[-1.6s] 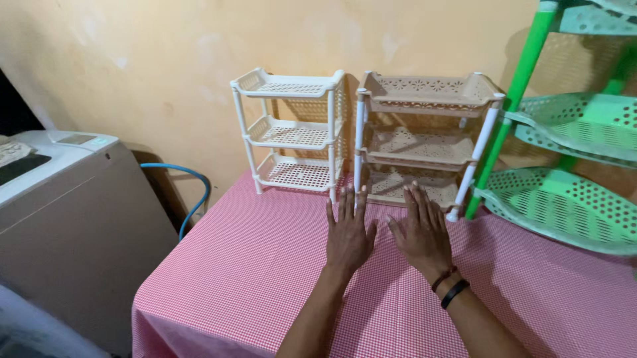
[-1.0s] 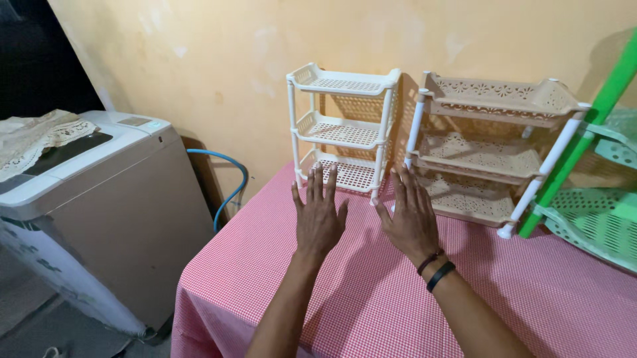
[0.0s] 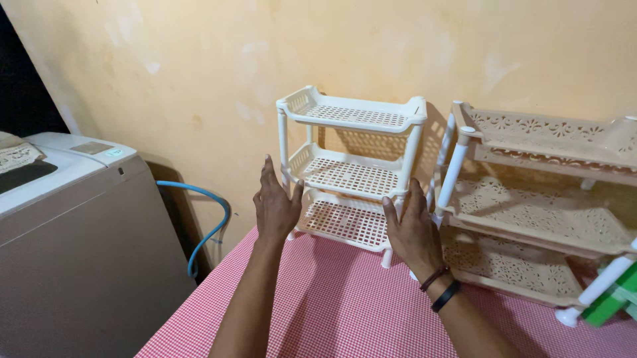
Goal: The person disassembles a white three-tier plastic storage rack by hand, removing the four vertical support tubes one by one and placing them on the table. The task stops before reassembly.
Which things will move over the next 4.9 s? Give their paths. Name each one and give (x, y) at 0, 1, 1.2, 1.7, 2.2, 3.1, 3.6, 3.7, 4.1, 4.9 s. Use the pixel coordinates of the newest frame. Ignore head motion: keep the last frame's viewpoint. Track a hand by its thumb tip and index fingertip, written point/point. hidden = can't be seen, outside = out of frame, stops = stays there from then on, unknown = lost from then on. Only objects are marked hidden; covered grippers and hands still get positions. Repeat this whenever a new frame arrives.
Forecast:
white three-tier plastic rack: (349, 174) (335, 204) (345, 227) (414, 296) outside outside outside outside outside outside
left hand: (302, 182)/(266, 158) (269, 208)/(249, 191) (273, 228)/(250, 208) (314, 295)/(285, 263) outside/(408, 321) outside/(435, 331) outside outside outside outside
right hand: (386, 201)/(414, 179) (399, 233)/(414, 207) (416, 257)/(432, 227) (522, 348)/(537, 300) outside outside outside outside outside outside

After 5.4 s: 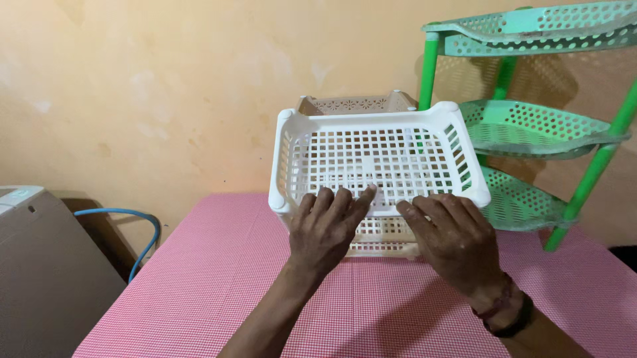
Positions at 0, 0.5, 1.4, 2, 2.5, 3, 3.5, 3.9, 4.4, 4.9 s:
white three-tier plastic rack: (376, 184) (369, 201) (359, 252) (361, 250) (359, 251) (357, 256) stops
left hand: (359, 209)/(370, 188) (353, 258)/(358, 215) (373, 242)/(333, 180) (379, 273)/(345, 236) (383, 297)/(352, 263) (374, 301)/(350, 272) (349, 299)/(330, 250) (350, 305)/(328, 255) (340, 277)/(320, 236) (353, 255)/(341, 215)
right hand: (411, 227)/(406, 205) (374, 280)/(386, 240) (373, 258)/(392, 191) (382, 286)/(406, 239) (378, 311)/(398, 262) (370, 321)/(388, 259) (364, 305)/(377, 254) (366, 307)/(379, 253) (373, 294)/(377, 247) (379, 257)/(381, 213)

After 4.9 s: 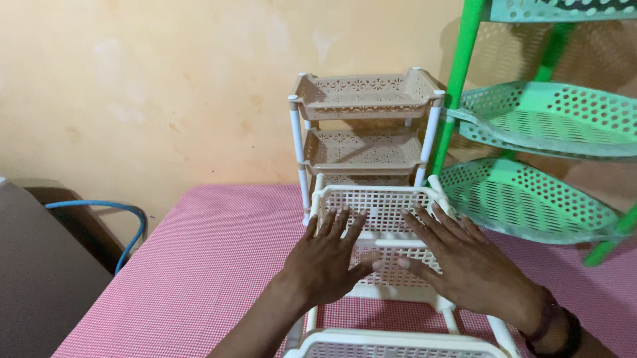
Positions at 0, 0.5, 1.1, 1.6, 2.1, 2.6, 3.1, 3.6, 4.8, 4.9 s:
white three-tier plastic rack: (383, 271) (383, 271) (378, 262) (381, 267) (392, 252) (397, 250) (398, 254) (402, 254) (396, 250) (396, 246)
short white plastic tube: (320, 182) (320, 182) (315, 175) (311, 165) (292, 126) (287, 180) (284, 191) (287, 188) stops
left hand: (377, 265)/(359, 215) (377, 252)/(359, 209) (347, 198)/(326, 175) (339, 188)/(318, 172) (332, 189)/(304, 146) (329, 226)/(299, 197) (337, 242)/(295, 209) (387, 242)/(354, 192) (434, 303)/(408, 259) (450, 303)/(425, 256)
right hand: (407, 265)/(406, 211) (404, 260)/(401, 211) (393, 216)/(401, 184) (399, 227)/(413, 178) (415, 244)/(450, 171) (410, 268)/(453, 215) (408, 284)/(454, 226) (397, 266)/(431, 204) (535, 261)/(571, 199) (562, 233)/(543, 183)

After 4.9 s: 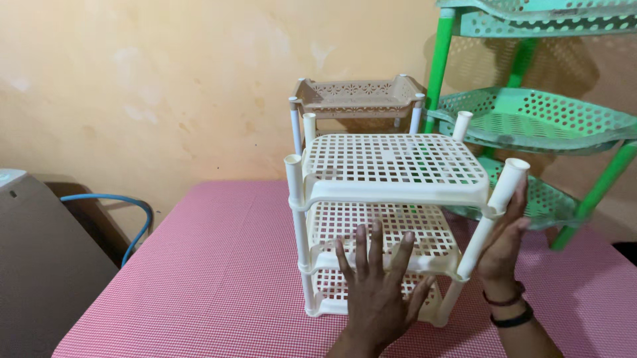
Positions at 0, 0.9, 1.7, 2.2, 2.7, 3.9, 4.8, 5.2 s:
white three-tier plastic rack: (386, 234) (371, 226) (361, 233) (364, 235) (349, 229) (362, 215) (378, 226) (373, 224)
short white plastic tube: (295, 179) (277, 138) (302, 117) (305, 118) (341, 112) (408, 113) (479, 158) (477, 164)
left hand: (431, 282)/(408, 237) (395, 314)/(369, 282) (328, 289)/(313, 262) (385, 289)/(357, 258) (341, 269)/(312, 230) (332, 271)/(304, 252) (354, 271)/(336, 235) (394, 292)/(358, 263)
right hand: (527, 221)/(514, 181) (434, 249)/(461, 213) (403, 309)/(425, 259) (399, 275)/(421, 242) (365, 296)/(374, 268) (428, 228)/(436, 223) (381, 323)/(415, 267) (432, 254)/(477, 220)

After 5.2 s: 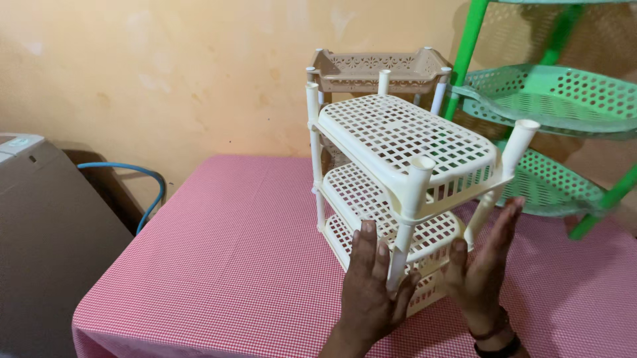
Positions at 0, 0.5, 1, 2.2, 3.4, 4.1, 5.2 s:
white three-tier plastic rack: (396, 207) (391, 209) (397, 222) (396, 214) (392, 208) stops
short white plastic tube: (519, 146) (498, 161) (502, 183) (496, 172) (494, 170) (488, 169) (484, 166)
left hand: (415, 277)/(381, 245) (376, 270)/(364, 248) (355, 269)/(335, 242) (466, 222)/(461, 173) (477, 215)/(460, 168) stops
right hand: (458, 240)/(511, 207) (445, 252)/(477, 223) (449, 274)/(461, 255) (505, 181)/(535, 141) (503, 162)/(502, 152) (505, 159)/(492, 144) (500, 150)/(501, 141)

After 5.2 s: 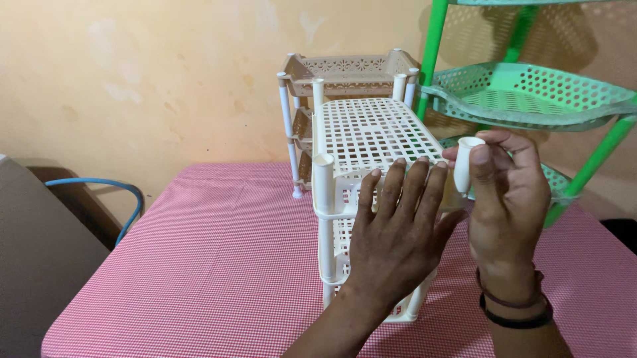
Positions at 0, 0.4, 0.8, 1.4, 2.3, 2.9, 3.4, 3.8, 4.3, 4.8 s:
white three-tier plastic rack: (373, 211) (373, 210) (378, 207) (391, 208) (381, 206) stops
short white plastic tube: (466, 164) (463, 166) (563, 114) (481, 211) (408, 279) (394, 280) (391, 284) (398, 292) (396, 299) (389, 295)
left hand: (462, 215)/(438, 169) (459, 213)/(436, 167) (461, 210)/(438, 164) (444, 221)/(426, 169) (413, 302)/(389, 258) (378, 285)/(371, 263) (378, 278)/(381, 259) (403, 322)/(403, 298) (401, 347)/(399, 329) (371, 304)/(363, 284)
right hand: (481, 147)/(482, 139) (481, 151)/(472, 140) (605, 107)/(577, 102) (508, 195)/(495, 178) (426, 265)/(414, 253) (422, 294)/(425, 267) (408, 313)/(418, 296) (408, 303)/(402, 272) (415, 289)/(403, 272) (418, 309)/(414, 278)

